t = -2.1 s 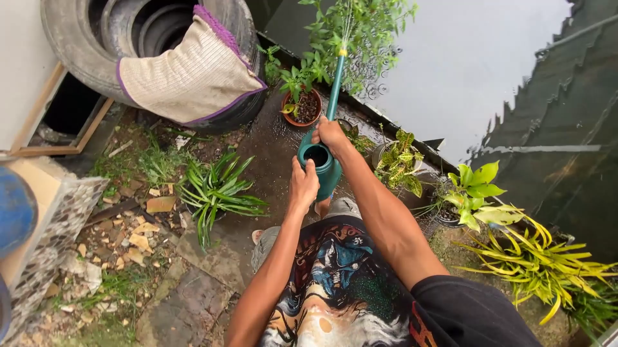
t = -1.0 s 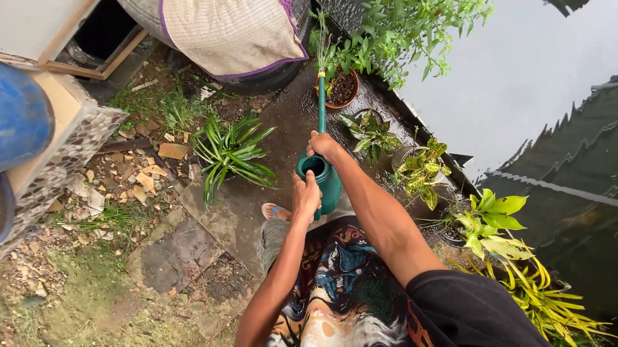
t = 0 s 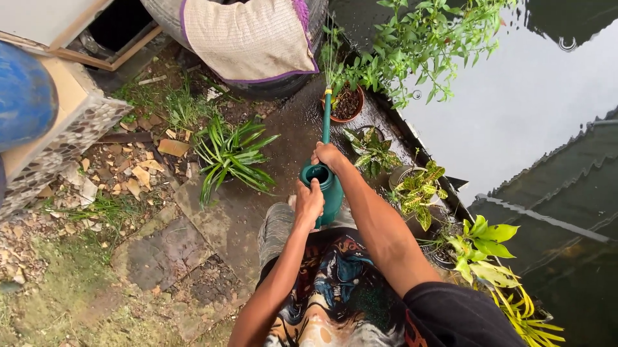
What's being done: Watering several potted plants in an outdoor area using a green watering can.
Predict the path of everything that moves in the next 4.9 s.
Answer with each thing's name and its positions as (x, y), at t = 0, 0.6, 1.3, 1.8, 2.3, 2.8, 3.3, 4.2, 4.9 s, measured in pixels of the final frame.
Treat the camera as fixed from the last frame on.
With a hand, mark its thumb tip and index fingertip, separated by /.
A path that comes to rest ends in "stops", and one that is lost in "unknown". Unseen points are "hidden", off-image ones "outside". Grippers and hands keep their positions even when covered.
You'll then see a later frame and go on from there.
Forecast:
green watering can: (321, 179) (312, 181) (319, 172) (331, 166) (358, 151) (376, 139) (385, 133) (359, 136) (347, 147)
left hand: (312, 179)/(303, 182) (303, 179)/(295, 183) (309, 167)/(297, 166) (325, 164)/(308, 157) (348, 149)/(336, 137) (367, 140)/(353, 121) (376, 132)/(361, 118) (354, 132)/(337, 126) (339, 146)/(323, 137)
right hand: (316, 145)/(310, 158) (310, 146)/(304, 157) (330, 136)/(319, 144) (348, 130)/(334, 137) (391, 111)/(374, 118) (412, 94)/(391, 101) (420, 88)/(399, 96) (380, 95)/(366, 104) (366, 106)/(350, 116)

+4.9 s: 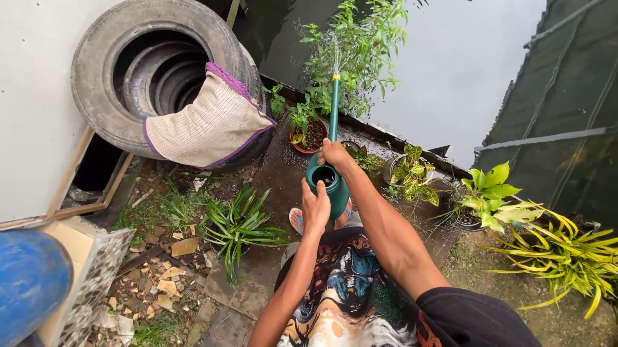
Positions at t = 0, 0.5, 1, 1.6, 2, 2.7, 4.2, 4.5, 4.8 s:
green watering can: (327, 178) (331, 184) (339, 182) (379, 164) (358, 178) (365, 173) (342, 177) (353, 175) (358, 175)
left hand: (319, 183)/(304, 182) (321, 188)/(308, 184) (329, 186)/(317, 181) (378, 167)/(360, 163) (358, 180)/(340, 180) (364, 173)/(347, 172) (340, 184)/(323, 180) (352, 179)/(334, 176) (357, 175)/(339, 175)
right hand: (326, 139)/(318, 152) (336, 143)/(327, 154) (344, 141)/(334, 152) (380, 123)/(370, 135) (348, 139)/(341, 152) (360, 135)/(354, 147) (332, 138)/(327, 151) (347, 137)/(341, 150) (351, 140)/(344, 151)

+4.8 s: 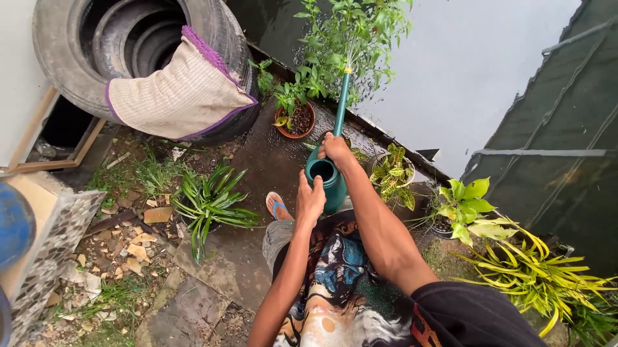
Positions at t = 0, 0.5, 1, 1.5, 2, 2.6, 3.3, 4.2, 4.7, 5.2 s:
green watering can: (325, 174) (306, 191) (320, 189) (338, 174) (331, 176) (350, 151) (350, 121) (356, 135) (333, 142) (314, 152)
left hand: (316, 178)/(301, 174) (293, 194)/(282, 193) (309, 191)/(296, 187) (331, 178)/(316, 169) (325, 182)/(308, 173) (344, 161)/(327, 144) (345, 126)/(325, 116) (354, 133)/(333, 127) (325, 142)/(308, 140) (305, 153)/(289, 152)
right hand: (327, 134)/(319, 145) (302, 154)/(296, 165) (324, 151)/(315, 160) (349, 131)/(338, 140) (340, 132)/(330, 143) (367, 103)/(353, 114) (363, 73)/(350, 85) (365, 90)/(354, 101) (334, 98)/(326, 109) (311, 109)/(304, 122)

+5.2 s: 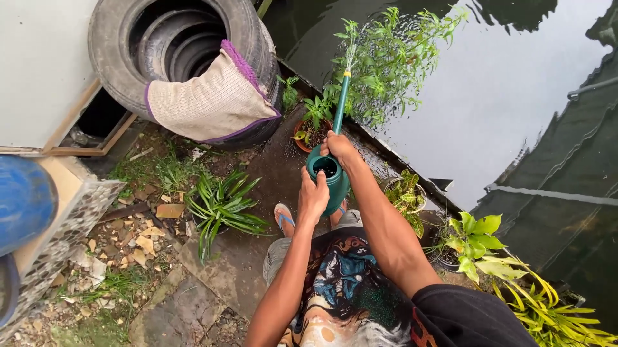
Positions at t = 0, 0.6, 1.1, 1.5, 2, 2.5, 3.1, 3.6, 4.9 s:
green watering can: (327, 172) (337, 176) (341, 177) (342, 177) (329, 186) (338, 187) (317, 192) (299, 192) (304, 197)
left hand: (319, 172)/(304, 169) (328, 174)/(313, 172) (331, 175)/(316, 172) (333, 177)/(318, 173) (322, 185)/(306, 186) (332, 186)/(316, 184) (305, 190)/(293, 185) (285, 192)/(277, 182) (291, 203)/(281, 191)
right hand: (329, 130)/(321, 141) (339, 136)/(330, 146) (343, 138)/(335, 148) (347, 139)/(339, 148) (326, 148)/(320, 159) (343, 149)/(335, 158) (329, 156)/(320, 163) (318, 155)/(308, 162) (318, 159)/(309, 168)

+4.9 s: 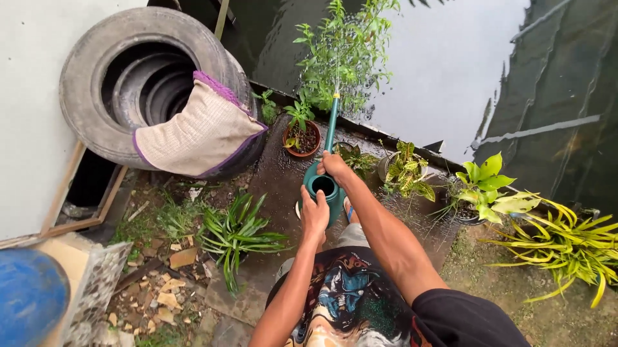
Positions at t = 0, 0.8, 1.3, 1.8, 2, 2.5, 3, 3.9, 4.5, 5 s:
green watering can: (324, 188) (345, 201) (342, 208) (339, 211) (334, 217) (332, 217) (352, 204) (379, 185) (352, 202) (333, 219)
left hand: (318, 192)/(302, 187) (343, 203)/(326, 204) (336, 212)/(320, 212) (333, 215)/(317, 216) (331, 223)/(314, 225) (333, 219)/(312, 225) (350, 208)/(330, 210) (386, 189)/(361, 184) (347, 204)/(329, 207) (326, 223)/(312, 228)
right hand: (324, 151)/(317, 162) (332, 165)/(328, 177) (332, 172)/(328, 183) (327, 174)/(323, 185) (321, 182)/(318, 194) (311, 184)/(310, 196) (338, 165)/(334, 178) (373, 146)/(367, 157) (338, 168)/(334, 179) (315, 187)/(314, 199)

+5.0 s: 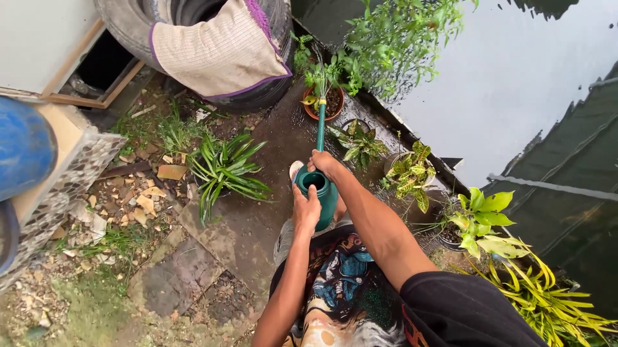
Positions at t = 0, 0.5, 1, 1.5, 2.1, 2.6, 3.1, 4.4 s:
green watering can: (317, 187) (344, 187) (345, 189) (357, 169) (379, 156) (358, 147) (387, 135) (374, 126)
left hand: (308, 187)/(293, 187) (337, 186)/(321, 184) (338, 189)/(323, 187) (352, 176)/(335, 167) (373, 164)/(356, 151) (354, 150)/(336, 139) (392, 134)/(368, 120) (376, 121)/(356, 106)
right hand: (313, 149)/(307, 160) (344, 150)/(337, 160) (342, 151)/(334, 161) (362, 123)/(350, 134) (394, 107)/(380, 119) (367, 100)/(355, 113) (404, 95)/(389, 104) (398, 88)/(384, 96)

